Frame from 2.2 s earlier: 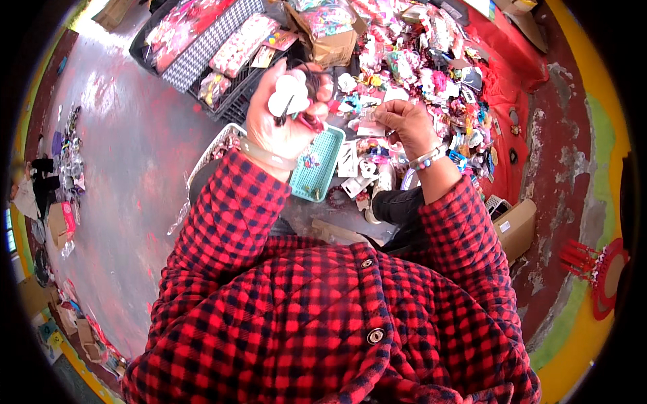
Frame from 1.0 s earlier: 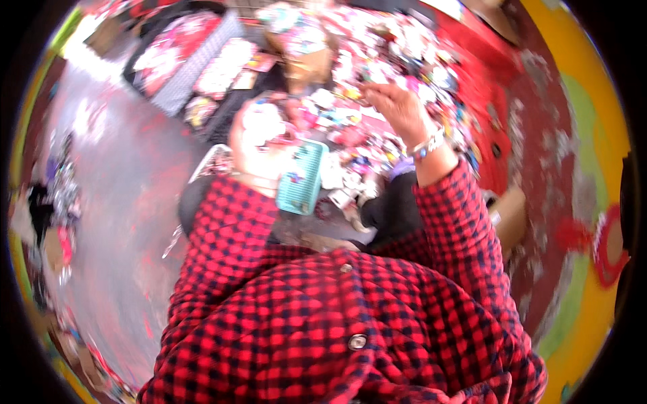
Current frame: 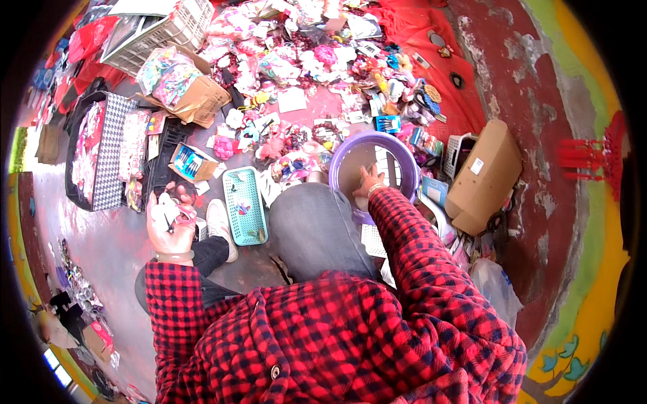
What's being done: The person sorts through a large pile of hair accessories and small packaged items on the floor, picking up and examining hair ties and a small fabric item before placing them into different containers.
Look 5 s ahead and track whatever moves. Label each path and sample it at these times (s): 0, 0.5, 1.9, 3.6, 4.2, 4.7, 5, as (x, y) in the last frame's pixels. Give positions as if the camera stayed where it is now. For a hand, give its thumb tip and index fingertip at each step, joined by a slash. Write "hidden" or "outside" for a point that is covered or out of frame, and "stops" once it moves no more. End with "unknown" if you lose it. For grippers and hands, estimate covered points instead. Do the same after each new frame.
bunch of hair ties with white flower ornaments: (172, 210) (171, 209) (188, 204) (189, 203) (189, 201) (185, 203) (194, 198)
gray-brown cloth: (356, 182) (375, 185) (416, 188) (411, 187) (410, 185) (410, 172) (423, 157)
left hand: (153, 194)/(172, 184) (155, 190)/(176, 181) (166, 184)/(186, 178) (166, 186)/(187, 175) (168, 183)/(187, 179) (167, 184)/(183, 180) (178, 177)/(192, 175)
right hand: (356, 195)/(366, 169) (380, 183)/(380, 180) (435, 170)/(424, 173) (415, 157)/(414, 166) (417, 155)/(418, 172) (412, 160)/(414, 148) (444, 145)/(446, 136)

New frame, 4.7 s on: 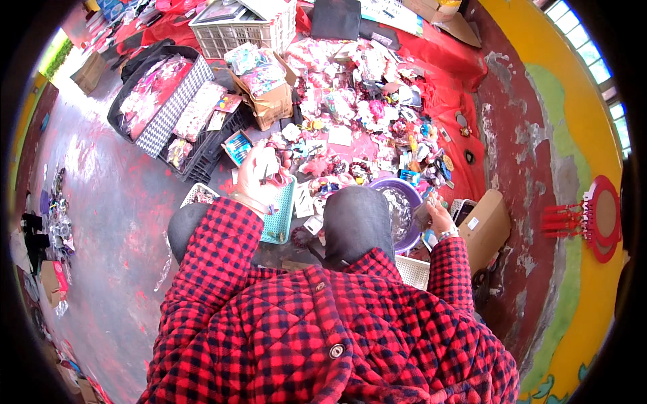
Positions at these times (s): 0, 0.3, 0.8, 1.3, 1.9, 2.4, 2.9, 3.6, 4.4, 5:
bunch of hair ties with white flower ornaments: (268, 165) (279, 164) (278, 162) hidden hidden hidden (282, 165) (275, 157) (268, 148) (293, 153)
gray-brown cloth: (424, 213) (438, 199) (428, 148) (272, 162) (279, 161) (292, 171) (324, 98) (270, 142) (294, 144) (287, 140)
left hand: (260, 143)/(276, 146) (274, 142)/(288, 145) (267, 140)/(284, 141) (262, 142)/(276, 133) (274, 146)/(294, 138) (289, 150)/(304, 152) (276, 148)/(282, 147) (272, 137)/(281, 126) (243, 140)/(258, 134) (272, 140)/(286, 132)
right hand: (428, 203)/(430, 196) (455, 192)/(457, 187) (450, 125)/(440, 122) (301, 149)/(301, 146) (315, 135)/(314, 138) (312, 145)/(313, 141) (333, 53)/(326, 51) (285, 132)/(283, 125) (303, 119)/(291, 119) (303, 129)/(290, 128)

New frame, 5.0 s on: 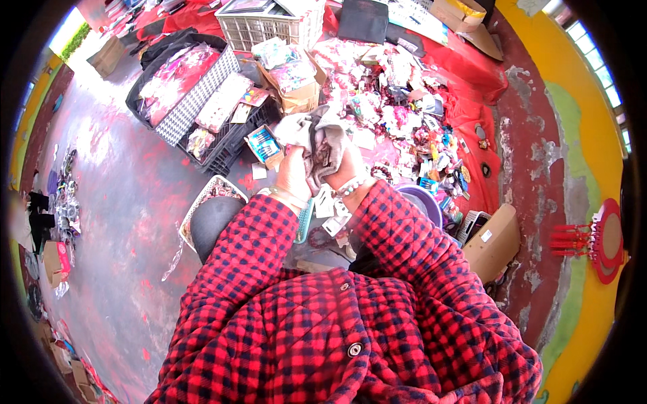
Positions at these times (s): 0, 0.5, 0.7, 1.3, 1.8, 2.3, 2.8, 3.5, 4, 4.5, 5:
bunch of hair ties with white flower ornaments: (320, 154) (297, 156) (301, 155) (309, 153) (316, 151) hidden hidden hidden hidden (319, 159) (319, 158)
gray-brown cloth: (315, 139) (310, 146) (315, 149) (307, 142) (316, 151) (308, 147) (299, 138) (299, 136) (300, 140) (320, 147) (305, 143)
left hand: (301, 139)/(315, 131) (285, 135)/(303, 123) (307, 146)/(314, 138) (284, 137)/(302, 129) (298, 143)/(308, 134) (300, 144)/(309, 138) (283, 136)/(300, 128) (284, 134)/(298, 125) (287, 136)/(302, 127) (301, 141)/(317, 135) (299, 144)/(312, 138)
right hand: (332, 130)/(319, 128) (324, 124)/(313, 119) (319, 134)/(327, 128) (309, 142)/(310, 132) (332, 128)/(323, 135) (316, 136)/(319, 127) (294, 155)/(303, 128) (303, 145)/(304, 126) (301, 142)/(302, 125) (338, 119)/(319, 118) (308, 143)/(313, 126)

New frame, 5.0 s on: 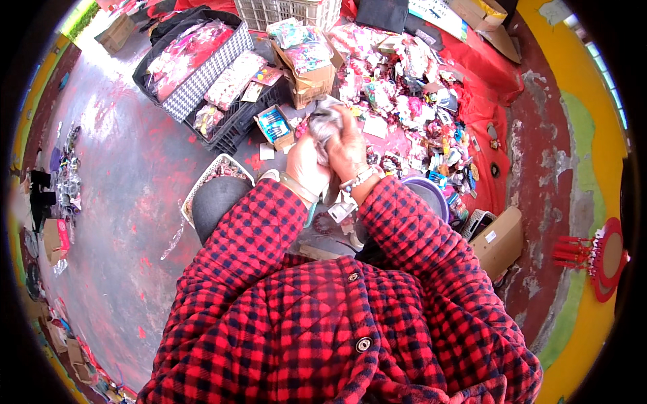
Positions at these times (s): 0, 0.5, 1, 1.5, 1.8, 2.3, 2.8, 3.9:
bunch of hair ties with white flower ornaments: (339, 142) (339, 141) (339, 140) (335, 160) (301, 113) (305, 119) (301, 115) (336, 162)
gray-brown cloth: (325, 125) (311, 128) (342, 128) (341, 123) (319, 127) (325, 131) (324, 132) (336, 129)
left hand: (319, 125)/(333, 121) (302, 115)/(322, 104) (320, 123)/(334, 119) (328, 129)/(344, 123) (308, 120)/(328, 109) (312, 119)/(332, 108) (303, 120)/(324, 110) (326, 124)/(342, 116)
right hand: (328, 125)/(335, 109) (314, 141)/(321, 114) (369, 100)/(343, 107) (347, 114)/(336, 112) (324, 123)/(324, 109) (322, 131)/(323, 115) (319, 131)/(316, 114) (351, 114)/(338, 113)

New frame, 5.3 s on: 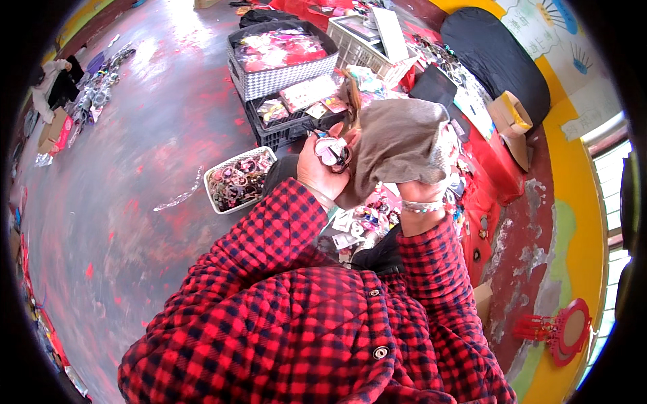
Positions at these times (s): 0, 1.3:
gray-brown cloth: (394, 143) (396, 172)
left hand: (319, 132)/(343, 125) (205, 193)/(208, 195)
right hand: (444, 135)/(418, 115) (431, 158)/(414, 151)

